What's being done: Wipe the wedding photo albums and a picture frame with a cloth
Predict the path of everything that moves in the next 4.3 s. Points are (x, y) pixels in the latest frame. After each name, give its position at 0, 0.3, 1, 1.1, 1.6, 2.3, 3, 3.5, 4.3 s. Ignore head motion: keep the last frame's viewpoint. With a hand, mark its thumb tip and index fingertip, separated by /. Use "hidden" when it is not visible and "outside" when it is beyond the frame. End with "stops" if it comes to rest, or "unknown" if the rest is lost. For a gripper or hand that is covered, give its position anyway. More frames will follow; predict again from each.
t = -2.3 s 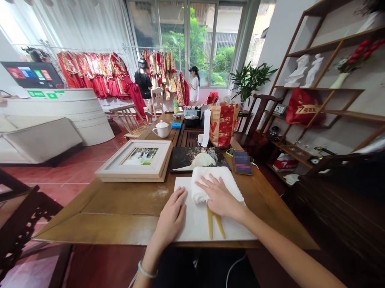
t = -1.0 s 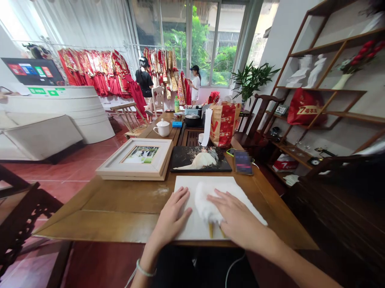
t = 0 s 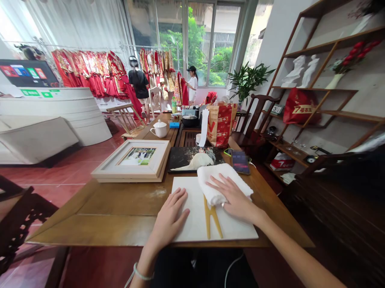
white folded cloth: (224, 183) (241, 237) (236, 199) (245, 219) (232, 187) (238, 216) (225, 236) (220, 180) (210, 213)
left hand: (187, 209)/(190, 194) (188, 209)/(191, 194) (188, 209)/(191, 194) (188, 209)/(191, 194) (188, 209)/(190, 194) (188, 210)/(190, 194) (186, 209)/(192, 194) (187, 208)/(190, 194) (176, 196)/(181, 189)
right hand: (228, 203)/(206, 184) (258, 275)/(213, 232) (240, 222)/(215, 194) (254, 251)/(219, 212) (235, 205)/(213, 184) (249, 236)/(224, 208) (250, 276)/(201, 242) (214, 195)/(202, 177) (199, 244)/(186, 211)

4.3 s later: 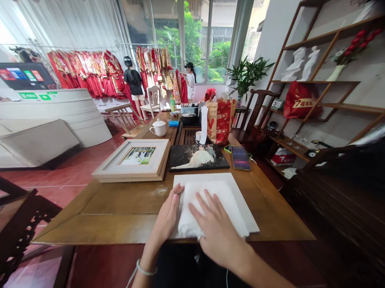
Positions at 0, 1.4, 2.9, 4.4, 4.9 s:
white folded cloth: (211, 210) (233, 189) (245, 199) (271, 213) (271, 213)
white wedding photo plaque with stand: (212, 203) (208, 208) (204, 211) (204, 185) (229, 203)
left hand: (176, 193)/(181, 186) (178, 206)/(186, 198) (165, 242)/(163, 212) (225, 219)/(189, 160) (187, 159)/(177, 155)
right hand: (200, 239)/(187, 208) (244, 209)/(218, 191) (265, 227)/(238, 207) (204, 224)/(203, 201) (251, 195)/(248, 190)

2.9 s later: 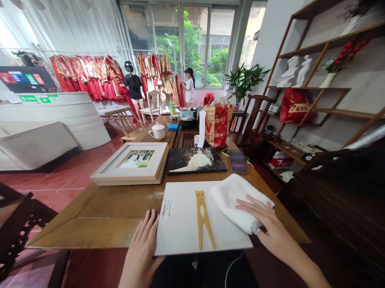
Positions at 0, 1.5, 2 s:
white folded cloth: (239, 202) (254, 211) (254, 211)
white wedding photo plaque with stand: (202, 214) (200, 188) (225, 206)
left hand: (162, 245)/(160, 215) (214, 217)/(184, 164) (185, 162)/(175, 159)
right hand: (260, 230)/(234, 210) (199, 225)/(199, 203) (246, 198)/(243, 193)

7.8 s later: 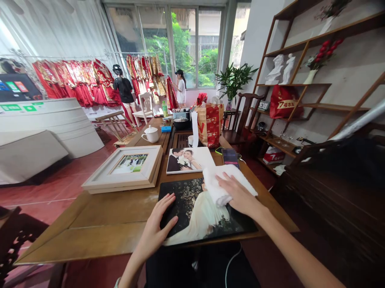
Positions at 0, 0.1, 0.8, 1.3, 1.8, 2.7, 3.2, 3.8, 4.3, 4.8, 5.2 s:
white folded cloth: (227, 183) (228, 187) (225, 180) (234, 207) (221, 203) (230, 219) (227, 187) (232, 218) (202, 195) (233, 196) (190, 228)
left hand: (174, 214)/(176, 197) (174, 214)/(176, 197) (173, 215)/(174, 195) (173, 216)/(176, 198) (173, 214)/(174, 196) (173, 213)/(173, 194) (174, 211)/(174, 193) (175, 210)/(175, 193) (171, 207)/(175, 193) (168, 206)/(173, 193) (159, 198)/(168, 188)
right hand: (235, 195)/(215, 181) (237, 207)/(212, 187) (227, 196)/(209, 178) (244, 228)/(216, 205) (228, 225)/(200, 201) (233, 241)/(208, 214) (228, 202)/(209, 182) (242, 239)/(214, 218) (204, 215)/(185, 193) (235, 218)/(213, 195) (187, 258)/(166, 230)

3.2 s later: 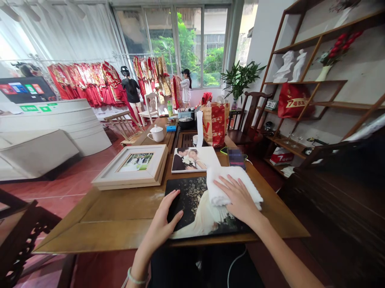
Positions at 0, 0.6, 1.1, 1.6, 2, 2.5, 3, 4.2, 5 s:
white folded cloth: (233, 187) (239, 220) (208, 195) (239, 197) (195, 227) (198, 223) (222, 188) (240, 218) (245, 225)
left hand: (180, 210)/(179, 192) (180, 208)/(181, 192) (177, 206)/(181, 192) (174, 205)/(179, 192) (165, 196)/(174, 187) (166, 197)/(174, 187) (178, 206)/(180, 191) stops
right hand: (234, 203)/(214, 182) (250, 241)/(220, 218) (210, 214)/(191, 192) (242, 219)/(218, 195) (193, 257)/(172, 229) (196, 253)/(176, 222) (217, 200)/(204, 184) (243, 241)/(216, 214) (255, 252)/(220, 220)

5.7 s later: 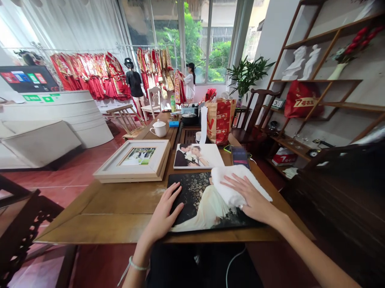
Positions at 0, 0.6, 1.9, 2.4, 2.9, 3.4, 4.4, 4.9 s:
white folded cloth: (238, 186) (236, 190) (219, 200) (215, 188) (211, 231) (202, 239) (186, 175) (238, 196)
right hand: (246, 206)/(220, 184) (240, 210)/(214, 186) (222, 227)/(196, 198) (214, 207)/(195, 184) (200, 257)/(184, 217) (188, 267)/(175, 227) (179, 190)/(173, 179) (246, 221)/(219, 196)

